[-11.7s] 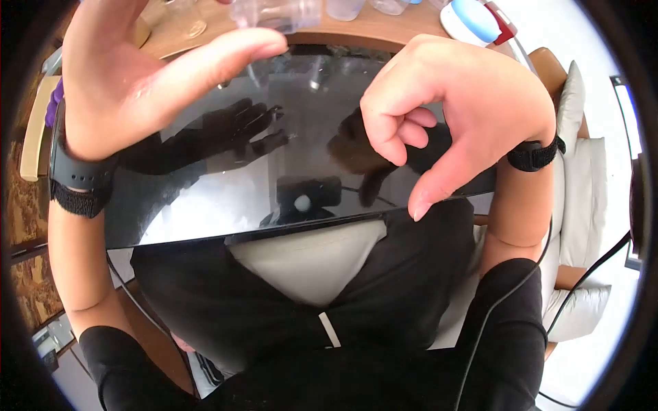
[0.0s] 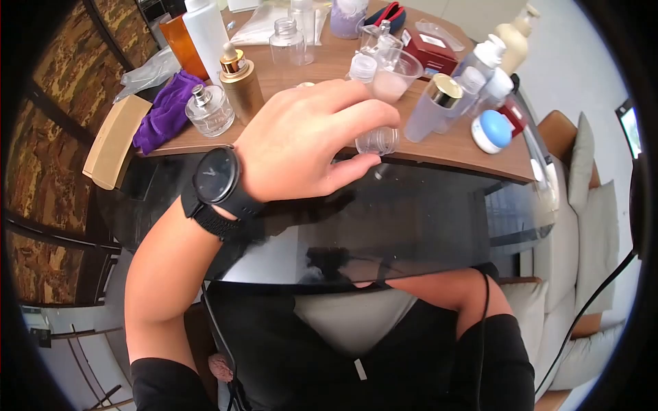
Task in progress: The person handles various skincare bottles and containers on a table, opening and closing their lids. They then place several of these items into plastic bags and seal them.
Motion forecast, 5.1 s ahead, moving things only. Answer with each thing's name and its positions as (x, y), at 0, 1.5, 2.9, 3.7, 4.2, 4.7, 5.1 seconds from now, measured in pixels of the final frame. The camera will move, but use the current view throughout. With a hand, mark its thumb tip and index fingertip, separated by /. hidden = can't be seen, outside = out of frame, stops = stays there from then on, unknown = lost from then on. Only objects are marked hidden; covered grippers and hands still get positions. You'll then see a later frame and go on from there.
small clear plastic jar: (376, 139) (446, 166) (463, 137) stops
left hand: (365, 154)/(390, 125) (396, 189)/(423, 143) (257, 410)/(247, 398) (247, 392)/(244, 384) (240, 361)/(237, 353) (207, 275)/(215, 267) (247, 224)/(256, 217)

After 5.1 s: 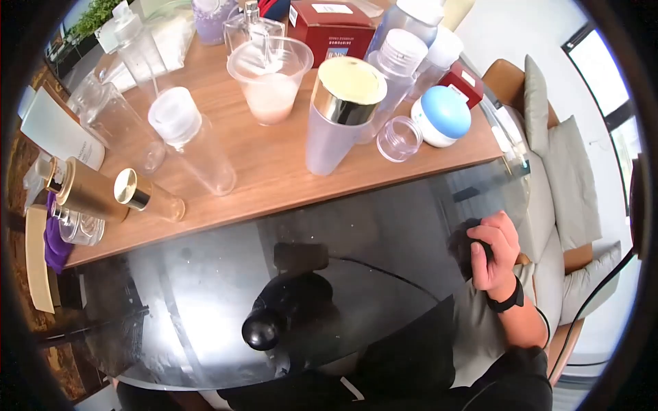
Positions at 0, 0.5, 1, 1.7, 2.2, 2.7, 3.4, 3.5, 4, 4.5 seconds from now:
left hand: (196, 271)/(202, 261) (223, 264)/(227, 254) (239, 272)/(241, 263) (231, 293)/(230, 285) (206, 364)/(195, 357) (288, 402)/(275, 375) (269, 350)/(268, 312) (264, 348)/(265, 312) (258, 345)/(264, 312) (262, 349)/(264, 313)
right hand: (474, 245)/(474, 235) (473, 244)/(474, 233) (474, 244)/(474, 232) (475, 244)/(475, 233) (333, 382)/(326, 376) (256, 275)/(252, 272) (326, 241)/(321, 234) (336, 239)/(330, 232) (454, 227)/(437, 213) (450, 254)/(433, 234)

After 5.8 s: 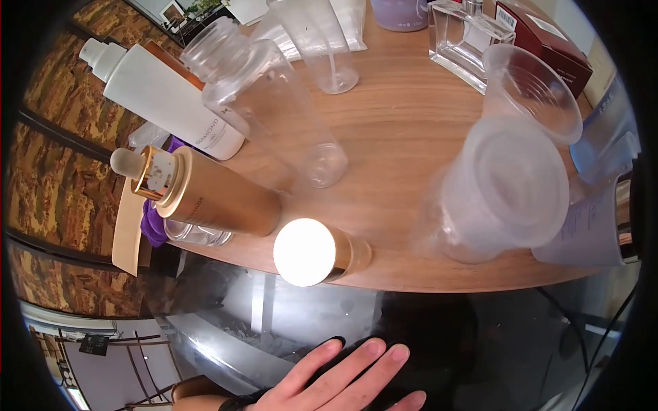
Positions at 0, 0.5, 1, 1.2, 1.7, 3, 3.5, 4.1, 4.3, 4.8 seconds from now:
round clear glass perfume bottle: (197, 232) (197, 232) (197, 232) (197, 232) (197, 232) (197, 232) (178, 227) hidden hidden outside
left hand: outside/(407, 393) outside/(407, 390) outside/(407, 394) outside/(405, 393) outside/(389, 403) outside (183, 292)/(122, 225) unknown
right hand: (474, 231)/(463, 220) (405, 222)/(397, 215) (393, 234)/(386, 229) (389, 242)/(382, 237) (404, 293)/(398, 289) outside outside unknown

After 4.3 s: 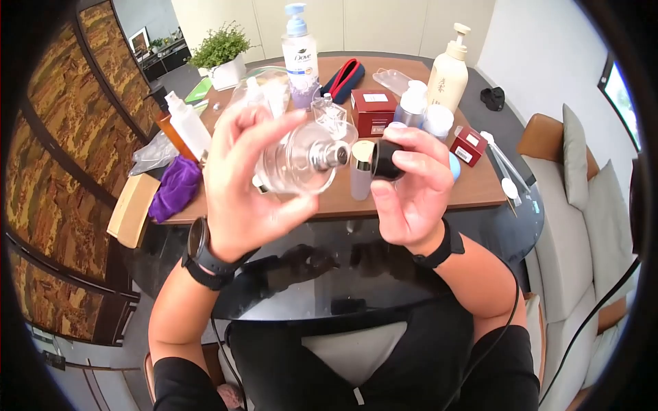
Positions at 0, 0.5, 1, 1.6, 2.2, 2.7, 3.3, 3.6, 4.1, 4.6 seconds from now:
round black perfume cap: (388, 159) (338, 188) (353, 210) (311, 218) (176, 159) (194, 178) stops
round clear glass perfume bottle: (296, 159) (308, 207) (318, 216) (283, 236) (182, 181) (206, 193) stops
slim clear bottle with gold cap: (266, 189) (266, 189) (266, 189) (266, 189) (266, 189) (266, 189) (266, 189) (258, 208) (310, 235) (318, 216)
left hand: (299, 186)/(293, 117) (318, 237)/(292, 168) (329, 238)/(322, 198) (296, 256)/(285, 198) (185, 175)/(176, 147) (199, 193)/(196, 157) (266, 193)/(262, 165) (249, 214)/(245, 202) (285, 243)/(282, 227) (288, 225)/(284, 208)
right hand: (366, 184)/(395, 156) (340, 207)/(333, 181) (333, 219)/(334, 176) (332, 244)/(337, 206) (340, 209)/(346, 206) (336, 210)/(342, 207) (333, 220)/(344, 219) (329, 224)/(334, 212) (325, 241)/(317, 231) (317, 233)/(310, 210)

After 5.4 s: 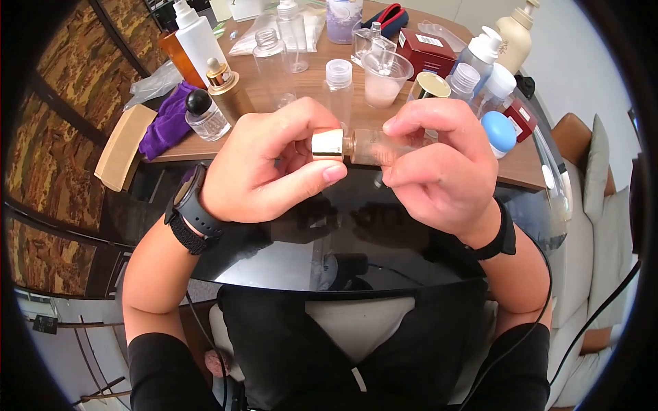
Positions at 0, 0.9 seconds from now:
left hand: (336, 169)/(329, 142) (340, 165)/(345, 125)
right hand: (387, 158)/(393, 172) (365, 176)/(383, 143)

